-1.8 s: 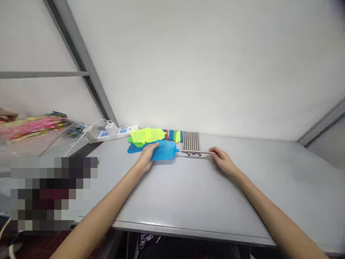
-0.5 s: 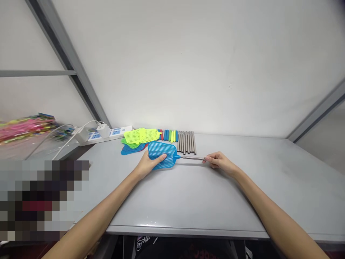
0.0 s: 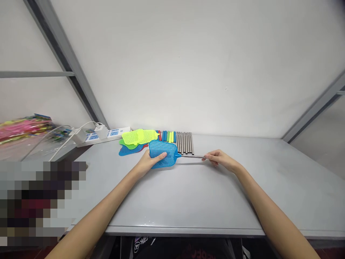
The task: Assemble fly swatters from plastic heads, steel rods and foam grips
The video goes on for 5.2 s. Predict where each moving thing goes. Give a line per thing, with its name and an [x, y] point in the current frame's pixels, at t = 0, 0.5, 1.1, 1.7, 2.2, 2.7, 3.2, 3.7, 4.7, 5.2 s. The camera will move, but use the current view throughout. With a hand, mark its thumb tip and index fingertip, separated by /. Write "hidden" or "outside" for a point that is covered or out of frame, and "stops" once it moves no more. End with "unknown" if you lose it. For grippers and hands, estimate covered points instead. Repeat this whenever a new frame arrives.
blue plastic swatter head: [163, 154] [162, 159] [163, 163] [163, 160] [219, 101] [266, 158] [255, 151] [257, 150] [254, 158] [257, 158]
steel rod: [197, 157] [195, 165] [197, 167] [197, 165] [218, 140] [216, 148] [210, 153] [211, 153] [213, 150] [214, 150]
blue foam grip: [175, 137] [175, 137] [175, 137] [175, 137] [175, 137] [175, 137] [175, 137] [177, 135] [188, 145] [189, 152]
left hand: [167, 154]/[167, 149] [164, 152]/[165, 151] [167, 158]/[167, 155] [164, 152]/[166, 152] [162, 149]/[169, 155] [167, 154]/[170, 160] [177, 141]/[178, 138] [175, 139]/[176, 139] [180, 152]/[179, 155] [180, 157]/[182, 156]
right hand: [206, 155]/[204, 163] [200, 165]/[202, 174] [200, 166]/[204, 175] [200, 163]/[201, 172] [219, 139]/[215, 144] [211, 147]/[209, 146] [209, 146]/[201, 147] [210, 146]/[203, 146] [212, 148]/[207, 144] [216, 144]/[208, 147]

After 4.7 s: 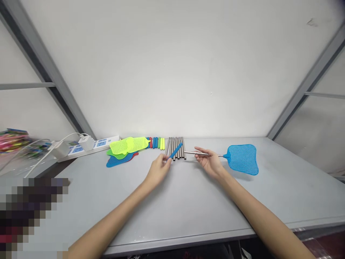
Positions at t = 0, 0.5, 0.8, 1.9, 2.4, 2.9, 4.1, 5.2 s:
blue plastic swatter head: [242, 158] [244, 158] [243, 158] [229, 147] [227, 144] [221, 143] [218, 151] [218, 148]
steel rod: [204, 154] [205, 154] [205, 155] [201, 161] [200, 163] [199, 161] [201, 169] [199, 172]
blue foam grip: [176, 151] [178, 158] [179, 160] [185, 172] [186, 176] [185, 174] [186, 185] [182, 191]
left hand: [171, 159]/[170, 161] [171, 164]/[174, 162] [171, 164]/[174, 162] [183, 174]/[180, 181] [185, 178]/[181, 187] [185, 174]/[181, 185] [190, 184]/[186, 194] [188, 180]/[192, 187]
right hand: [203, 151]/[197, 148] [206, 148]/[199, 151] [206, 148]/[200, 152] [195, 155]/[188, 165] [193, 158]/[185, 169] [201, 148]/[197, 147] [215, 148]/[210, 160] [206, 148]/[206, 156]

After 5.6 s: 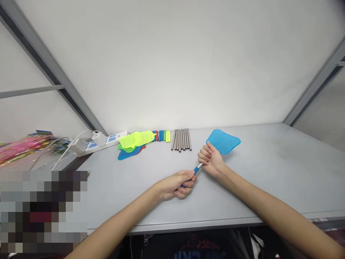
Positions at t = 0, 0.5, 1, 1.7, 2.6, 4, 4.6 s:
blue plastic swatter head: [223, 142] [224, 140] [224, 139] [222, 147] [200, 136] [147, 135] [151, 132]
steel rod: [201, 165] [201, 167] [200, 167] [200, 174] [198, 168] [171, 162] [173, 164]
blue foam grip: [189, 178] [190, 180] [187, 183] [186, 191] [195, 200] [183, 174] [184, 176]
left hand: [197, 172]/[193, 181] [201, 173]/[195, 183] [197, 169]/[201, 177] [202, 174]/[196, 186] [201, 176]/[204, 178] [152, 143]/[161, 151] [156, 143]/[162, 151]
right hand: [207, 142]/[212, 154] [206, 144]/[211, 155] [204, 142]/[211, 153] [203, 150]/[209, 162] [195, 145]/[190, 155] [178, 167]/[181, 177] [178, 172]/[184, 176]

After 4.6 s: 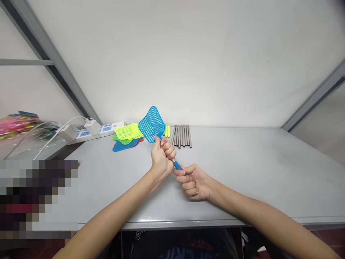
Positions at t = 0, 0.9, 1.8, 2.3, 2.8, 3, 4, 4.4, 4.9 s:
blue plastic swatter head: [152, 124] [147, 127] [152, 134] [161, 126] [135, 153] [135, 157] [144, 172] [147, 181] [153, 159]
steel rod: [173, 160] [175, 162] [178, 166] [189, 153] [181, 162] [181, 169] [200, 177] [199, 180] [191, 165]
blue foam grip: [184, 173] [187, 178] [192, 182] [204, 164] [197, 165] [197, 172] [222, 178] [220, 180] [209, 168]
left hand: [157, 136]/[163, 146] [159, 132]/[163, 148] [163, 138]/[166, 151] [192, 161]/[191, 156] [176, 170]/[174, 168] [175, 175]/[176, 173] [151, 166]/[154, 156] [158, 173]/[157, 171] [177, 168]/[181, 154]
right hand: [178, 169]/[184, 174] [177, 166]/[181, 176] [182, 169]/[183, 174] [193, 154]/[193, 164] [188, 164]/[194, 173] [188, 168]/[196, 179] [209, 183]/[210, 192] [205, 186]/[204, 193] [193, 168]/[190, 169]

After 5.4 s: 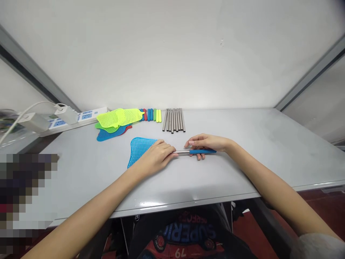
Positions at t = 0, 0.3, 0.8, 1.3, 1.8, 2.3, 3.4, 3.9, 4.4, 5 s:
blue plastic swatter head: [146, 153] [143, 152] [148, 155] [151, 162] [154, 162] [154, 161] [155, 159] [154, 160] [154, 157] [154, 157]
steel rod: [185, 152] [184, 152] [186, 151] [188, 156] [188, 160] [188, 159] stops
blue foam grip: [203, 152] [201, 151] [203, 149] [205, 152] [202, 160] stops
left hand: [178, 155]/[176, 156] [176, 154]/[174, 155] [177, 157]/[173, 157] [177, 159]/[174, 163] [181, 162]/[179, 166] [180, 164]/[179, 166] [180, 161]/[180, 165] [180, 160]/[178, 164] [182, 160]/[181, 164] [184, 160]/[181, 163]
right hand: [191, 144]/[185, 148] [192, 149]/[186, 151] [199, 150]/[193, 152] [192, 158]/[187, 160] [182, 163]/[183, 168] [183, 162]/[183, 168] [184, 160]/[190, 166] [187, 159]/[194, 165] stops

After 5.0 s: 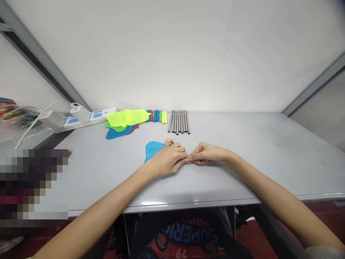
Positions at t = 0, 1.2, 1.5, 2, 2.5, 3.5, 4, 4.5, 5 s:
blue plastic swatter head: [160, 156] [160, 154] [160, 153] [160, 153] [159, 152] [157, 151] [155, 150] [156, 152] [150, 144]
steel rod: [192, 158] [192, 155] [193, 154] [193, 155] [193, 154] [193, 153] [193, 151] [192, 153] [194, 154]
blue foam grip: [208, 160] [209, 156] [209, 156] [210, 155] [210, 154] [211, 152] [211, 151] [211, 154] [212, 159]
left hand: [188, 160]/[186, 164] [186, 156]/[183, 160] [186, 156]/[183, 159] [186, 155]/[182, 159] [185, 154]/[182, 158] [182, 152]/[178, 156] [181, 152]/[178, 155] [183, 153]/[179, 157] [177, 153]/[181, 157]
right hand: [190, 160]/[200, 165] [192, 156]/[199, 162] [193, 155]/[199, 162] [194, 155]/[195, 161] [195, 153]/[197, 160] [197, 152]/[198, 158] [197, 151]/[198, 157] [195, 152]/[197, 160] [191, 153]/[198, 160]

